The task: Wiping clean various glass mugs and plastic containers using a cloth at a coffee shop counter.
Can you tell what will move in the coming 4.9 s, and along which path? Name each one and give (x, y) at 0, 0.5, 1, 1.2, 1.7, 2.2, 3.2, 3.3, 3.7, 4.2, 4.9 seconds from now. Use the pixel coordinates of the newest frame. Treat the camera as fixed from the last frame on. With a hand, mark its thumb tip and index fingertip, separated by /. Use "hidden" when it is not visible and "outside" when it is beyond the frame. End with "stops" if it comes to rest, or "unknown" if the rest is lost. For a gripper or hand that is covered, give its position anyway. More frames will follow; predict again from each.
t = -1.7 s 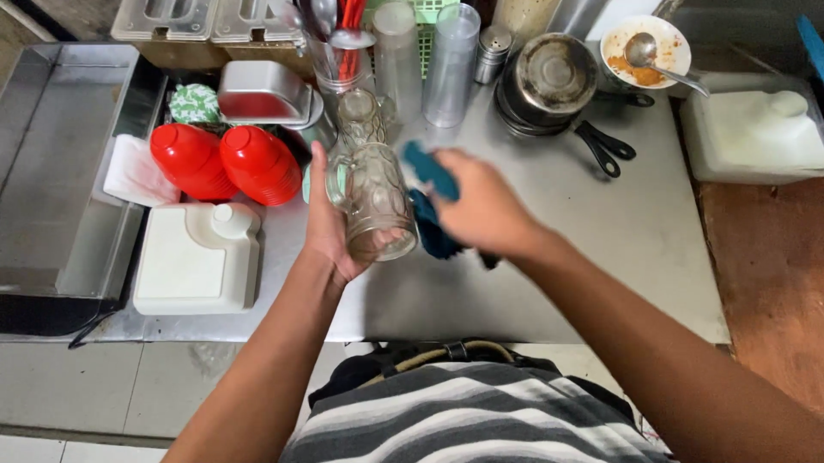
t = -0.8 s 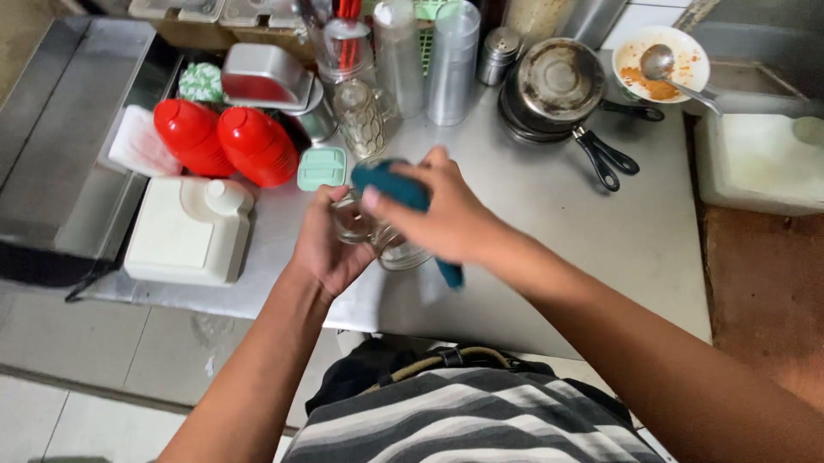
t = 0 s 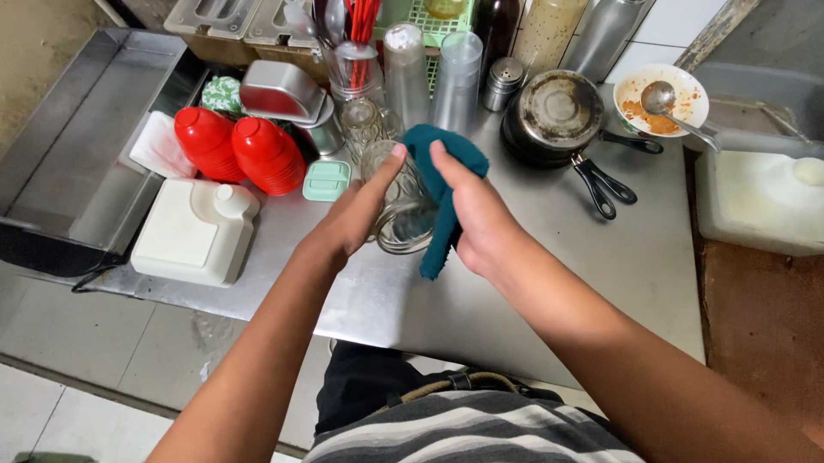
teal cloth: (443, 174) (453, 168) (434, 177) (428, 185) (408, 164) (411, 171) (365, 171) (361, 190) (287, 184) (234, 194) (215, 206)
dimpled glass mug: (402, 203) (417, 202) (402, 183) (394, 192) (403, 225) (396, 224) (320, 172) (301, 164) (289, 142) (262, 153) (241, 159)
left hand: (399, 150)/(373, 189) (389, 167)/(427, 168) (385, 145)/(423, 162) (381, 149)/(419, 172) (372, 169)/(422, 182) (426, 250)/(402, 190) (330, 167)/(336, 155) (299, 132)/(335, 147) (276, 119)/(320, 130) (238, 132)/(292, 146) (216, 127)/(268, 136)
right hand: (439, 144)/(413, 148) (437, 148)/(417, 146) (412, 181)/(429, 154) (403, 193)/(421, 149) (392, 178)/(405, 131) (394, 174)/(400, 163) (342, 169)/(351, 167) (334, 189)/(343, 192) (249, 205)/(281, 181) (215, 215)/(222, 182) (219, 219)/(202, 167)

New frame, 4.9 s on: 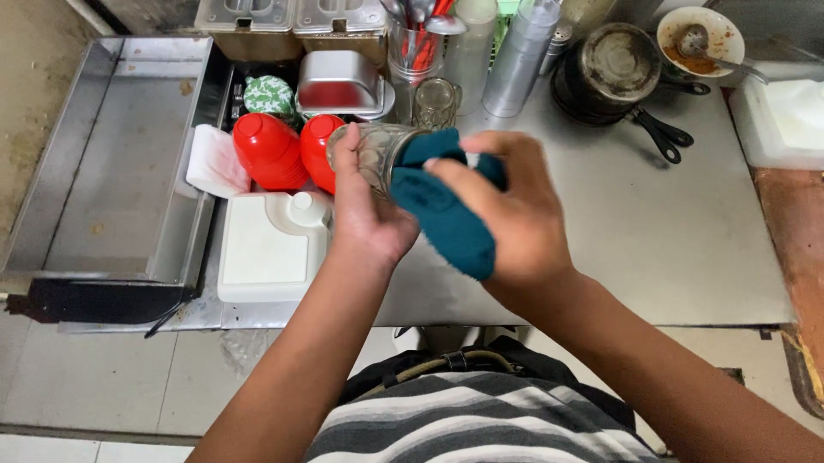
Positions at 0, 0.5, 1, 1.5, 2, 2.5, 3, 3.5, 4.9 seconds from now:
teal cloth: (444, 206) (445, 212) (424, 238) (415, 216) (442, 223) (447, 227) (421, 236) (402, 251) (485, 293)
dimpled glass mug: (377, 157) (383, 177) (408, 163) (391, 148) (389, 167) (398, 177) (401, 179) (397, 183) (431, 228)
left hand: (350, 125)/(403, 128) (380, 153)/(420, 163) (394, 142)/(427, 156) (369, 129)/(418, 143) (376, 144)/(420, 159) (392, 156)/(424, 169) (386, 139)/(406, 148) (376, 149)/(392, 158) (425, 187)/(427, 200)
right hand: (436, 220)/(440, 165) (425, 224)/(416, 205) (436, 245)/(420, 227) (424, 242)/(410, 217) (432, 198)/(408, 206) (442, 176)/(431, 179) (412, 258)/(406, 218) (407, 260)/(398, 220) (482, 279)/(457, 270)

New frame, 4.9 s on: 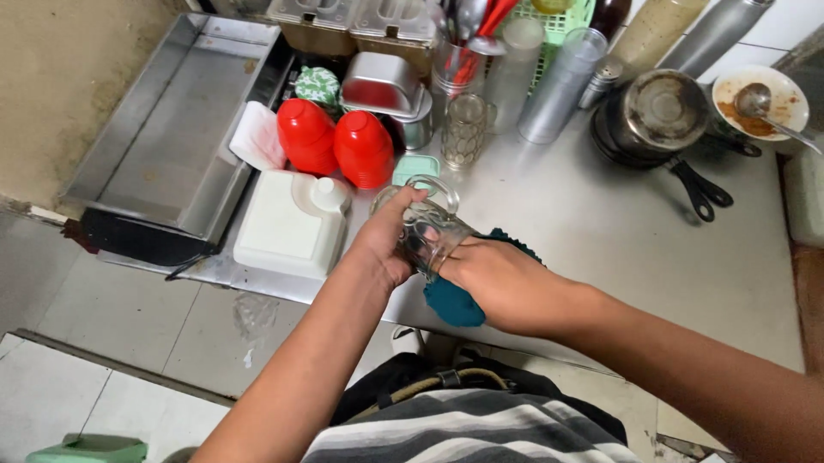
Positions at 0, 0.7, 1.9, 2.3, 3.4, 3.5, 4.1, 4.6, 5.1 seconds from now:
teal cloth: (456, 296) (602, 182) (499, 178) (493, 178) (468, 175) (473, 169) (417, 205) (465, 209) (518, 191)
dimpled glass mug: (427, 229) (472, 239) (471, 241) (442, 214) (421, 215) (424, 212) (413, 234) (418, 188) (466, 189)
left hand: (427, 188)/(429, 201) (460, 205)/(473, 202) (462, 187)/(496, 208) (442, 202)/(451, 201) (446, 238)/(437, 193) (439, 248)/(426, 196) (428, 235)/(430, 190) (406, 148)/(429, 167) (469, 126)/(453, 163)
right hand: (457, 282)/(432, 268) (607, 198)/(589, 170) (470, 192)/(462, 168) (464, 168)/(446, 168) (439, 176)/(440, 179) (447, 169)/(452, 176) (392, 234)/(393, 200) (447, 182)/(425, 195) (472, 185)/(472, 169)

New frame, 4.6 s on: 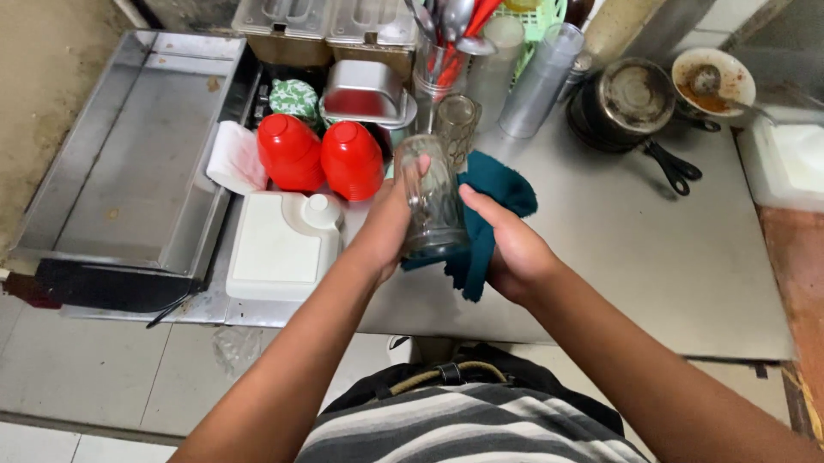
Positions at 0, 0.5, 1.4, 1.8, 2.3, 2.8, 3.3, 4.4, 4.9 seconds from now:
teal cloth: (487, 216) (538, 192) (556, 136) (578, 148) (595, 164) (631, 154) (574, 145) (549, 216) (580, 172)
dimpled glass mug: (431, 199) (483, 195) (517, 206) (507, 195) (499, 174) (487, 168) (502, 172) (490, 212) (505, 211)
left hand: (419, 161)/(437, 176) (484, 133)/(461, 170) (487, 162)/(520, 186) (471, 158)/(497, 170) (463, 153)/(492, 166) (456, 149)/(479, 163) (464, 159)/(468, 175) (501, 179)/(505, 190) (506, 182)/(509, 186)
right hand: (468, 191)/(441, 206) (494, 192)/(486, 175) (539, 139)/(507, 136) (565, 135)/(525, 141) (597, 133)/(577, 129) (614, 159)/(596, 140) (551, 159)/(555, 142) (558, 248)/(556, 212) (562, 173)/(546, 161)

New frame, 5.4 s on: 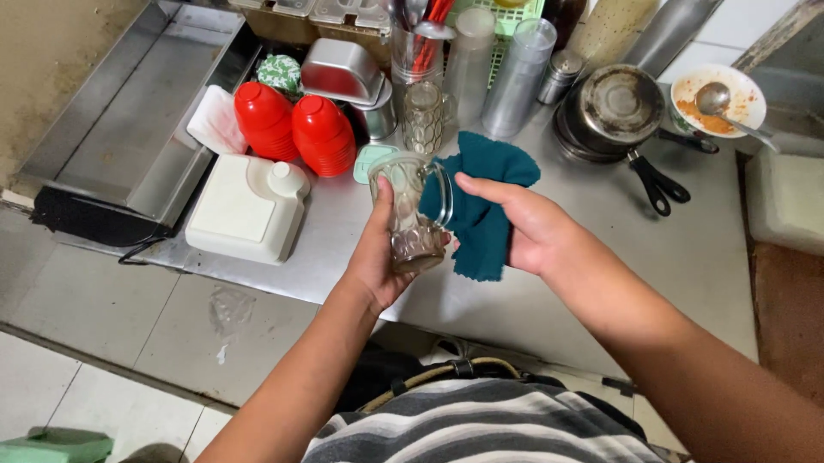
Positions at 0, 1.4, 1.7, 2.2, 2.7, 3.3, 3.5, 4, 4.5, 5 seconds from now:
teal cloth: (484, 199) (459, 185) (492, 160) (493, 189) (495, 261) (538, 226) (596, 159) (488, 110) (473, 119) (398, 186)
dimpled glass mug: (409, 212) (398, 189) (394, 183) (426, 202) (454, 225) (482, 195) (517, 206) stops
dimpled glass mug: (425, 117) (425, 117) (425, 117) (425, 117) (425, 117) (425, 117) (425, 117) (421, 99) (417, 139) (376, 173)
left hand: (379, 177)/(431, 192) (409, 163)/(402, 179) (397, 146)/(415, 164) (441, 175)/(447, 185) (465, 239)/(433, 212) (507, 206)/(468, 178) (484, 157)/(445, 143) (441, 127)/(401, 104) (424, 130)/(401, 126) (351, 140)/(396, 147)
right hand: (465, 178)/(452, 177) (434, 196)/(440, 197) (468, 162)/(470, 174) (476, 187)/(475, 186) (476, 257)/(490, 248) (529, 214)/(537, 212) (584, 156)/(603, 146) (479, 103)/(481, 102) (461, 125)/(470, 109) (381, 205)/(408, 141)

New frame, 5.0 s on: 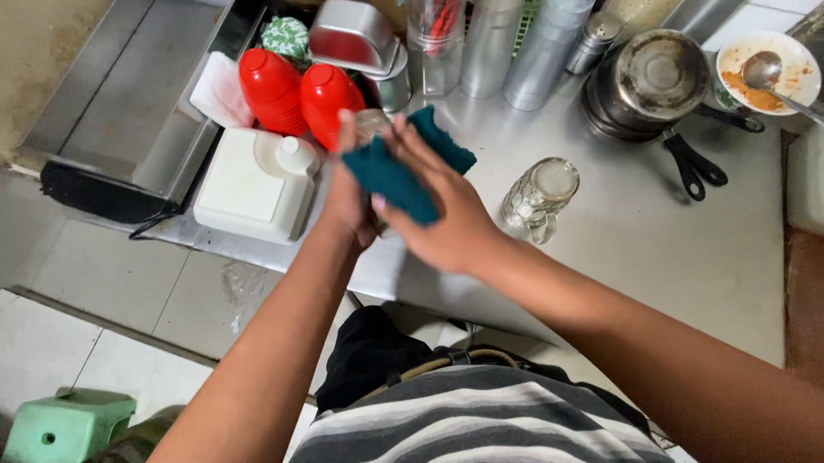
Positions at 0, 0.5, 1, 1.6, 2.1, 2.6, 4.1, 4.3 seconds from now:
teal cloth: (399, 174) (401, 215) (434, 184) (424, 232) (448, 203) (466, 184) (387, 178) (346, 189)
dimpled glass mug: (373, 161) (372, 202) (387, 204) (386, 184) (423, 216) (442, 233) (351, 193) (325, 173)
left hand: (345, 120)/(396, 126) (336, 145)/(401, 160) (369, 138)/(376, 144) (359, 131)/(409, 149) (382, 147)/(425, 155) (418, 154)/(450, 164) (331, 155)/(351, 179) (323, 153)/(342, 169)
right hand: (380, 198)/(410, 121) (381, 242)/(380, 167) (407, 195)/(419, 212) (412, 260)/(410, 197) (424, 239)/(415, 181) (432, 208)/(447, 150) (373, 200)/(389, 191) (346, 252)/(312, 179)

